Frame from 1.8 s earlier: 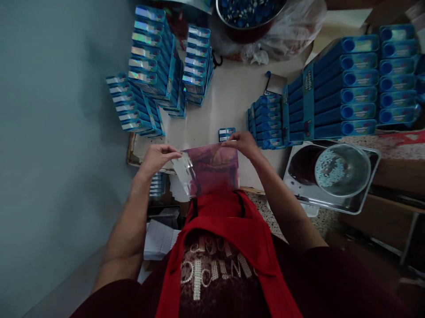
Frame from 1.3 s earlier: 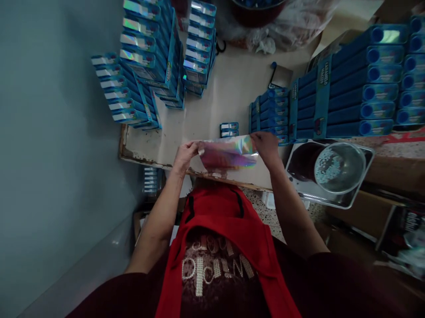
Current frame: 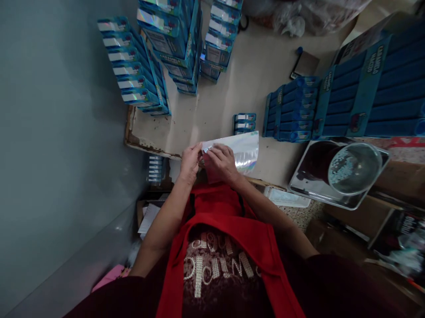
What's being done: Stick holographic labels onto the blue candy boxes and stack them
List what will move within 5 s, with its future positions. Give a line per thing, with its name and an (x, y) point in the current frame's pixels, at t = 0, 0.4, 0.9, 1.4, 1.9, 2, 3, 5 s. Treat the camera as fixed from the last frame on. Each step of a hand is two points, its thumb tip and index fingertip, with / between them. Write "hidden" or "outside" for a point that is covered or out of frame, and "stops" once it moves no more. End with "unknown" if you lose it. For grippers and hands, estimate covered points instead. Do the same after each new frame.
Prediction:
holographic label sheet: (232, 155) (188, 148) (186, 141) (186, 141) (186, 141) (186, 141) (186, 141) (193, 149)
left hand: (206, 140)/(205, 146) (161, 123)/(163, 130) (237, 145)/(231, 145) (237, 140)/(232, 141) (236, 139)/(230, 137) (234, 139)/(227, 136) (237, 150)/(233, 153) (169, 135)/(167, 135)
right hand: (208, 158)/(204, 154) (225, 156)/(224, 157) (245, 149)/(244, 152) (247, 140)/(246, 143) (245, 141)/(252, 144) (246, 139)/(254, 144) (246, 146)/(252, 146) (204, 147)/(203, 144)

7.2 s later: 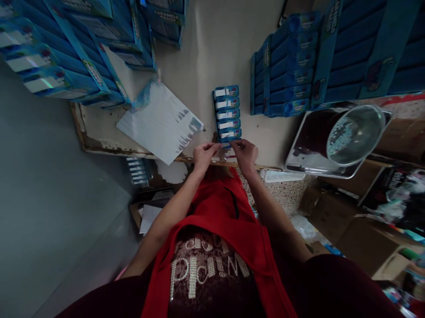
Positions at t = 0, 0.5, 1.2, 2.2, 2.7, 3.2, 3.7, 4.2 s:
six-pack of blue candy boxes: (228, 116) (228, 120) outside stops
six-pack of blue candy boxes: (290, 65) (290, 65) (290, 65) (276, 76) (234, 135) (237, 140) stops
left hand: (220, 143)/(219, 147) (220, 137)/(215, 141) (227, 57)/(213, 64) unknown
right hand: (231, 142)/(232, 144) (229, 141)/(239, 140) (256, 130)/(248, 134) (256, 125)/(259, 124) (237, 162)/(237, 157) (310, 124)/(298, 117) (268, 134)/(273, 116) (258, 118)/(268, 110)

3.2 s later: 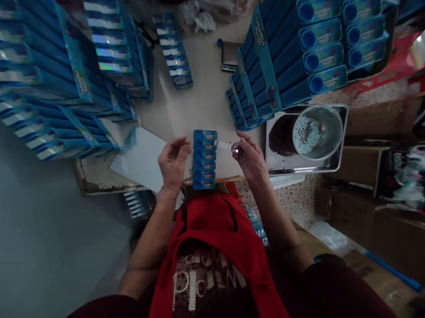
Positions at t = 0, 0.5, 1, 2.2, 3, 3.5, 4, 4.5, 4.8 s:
holographic label sheet: (141, 161) (141, 161) (141, 161) (141, 161) (141, 161) (146, 157) (158, 149) (162, 152) (162, 151)
six-pack of blue candy boxes: (205, 159) (205, 159) (205, 159) (205, 159) (207, 140) (203, 132) stops
six-pack of blue candy boxes: hidden hidden hidden (190, 161) (195, 140) stops
left hand: (188, 144)/(184, 139) (183, 143)/(195, 149) (193, 140)/(188, 146) (197, 131)/(191, 137) unknown
right hand: (239, 138)/(237, 133) (211, 152)/(215, 137) (205, 141)/(214, 132) (204, 132)/(217, 128) (216, 125)/(201, 133) (151, 165)/(150, 156) (148, 158)/(152, 154) (141, 150)/(132, 149) (144, 153)/(142, 153)

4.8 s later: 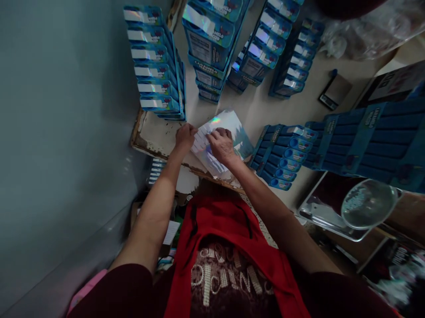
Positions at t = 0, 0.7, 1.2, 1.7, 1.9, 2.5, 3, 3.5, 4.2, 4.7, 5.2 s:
left hand: (194, 131)/(193, 132) (245, 156)/(234, 154) (290, 142)/(279, 145) (287, 136)/(279, 138) (284, 136)/(274, 135) (317, 169)/(299, 165) (285, 153)/(278, 157) (278, 149)/(271, 152) (281, 149)/(267, 150) (206, 132)/(199, 125) (202, 127)/(200, 125)
right hand: (211, 141)/(206, 138) (251, 162)/(250, 167) (301, 146)/(297, 152) (298, 139)/(299, 145) (295, 139)/(303, 146) (322, 143)/(316, 150) (300, 153)/(310, 152) (294, 150)/(303, 149) (292, 150)/(303, 155) (298, 157)/(300, 155) (214, 128)/(204, 118)

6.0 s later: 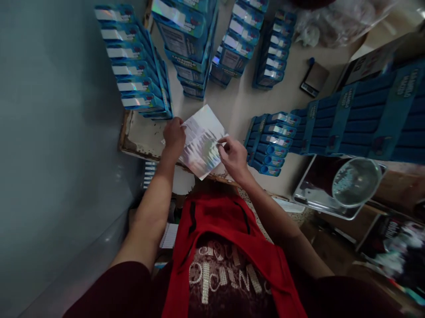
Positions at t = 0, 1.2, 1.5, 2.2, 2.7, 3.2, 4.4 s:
left hand: (188, 127)/(185, 126) (266, 145)/(258, 150) (266, 146)/(258, 150) (257, 142)/(248, 143) (275, 162)/(262, 166) (262, 157)/(255, 160) (205, 127)/(198, 119)
right hand: (219, 146)/(217, 144) (278, 147)/(274, 151) (278, 146)/(275, 152) (293, 147)/(296, 154) (286, 155)/(289, 153) (278, 155)/(288, 157) (291, 157)/(294, 154)

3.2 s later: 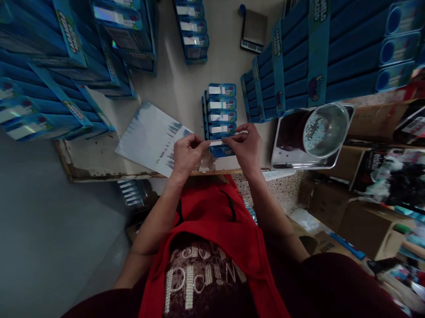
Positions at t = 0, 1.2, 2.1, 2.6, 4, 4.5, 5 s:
holographic label sheet: (153, 139) (158, 140) (145, 165) (157, 164) (151, 145) stops
six-pack of blue candy boxes: (222, 120) (222, 120) (222, 120) (222, 120) (222, 120) (222, 120) (219, 106)
left hand: (209, 142)/(203, 147) (151, 127)/(137, 122) (127, 126)/(130, 125) (149, 141)/(150, 142) (216, 151)/(206, 157) (208, 143)/(203, 143) (215, 116)/(208, 105)
right hand: (223, 134)/(235, 133) (236, 132)/(241, 127) (136, 124)/(132, 123) (160, 145)/(157, 143) (226, 150)/(228, 156) (226, 148)/(236, 135) (232, 116)/(227, 104)

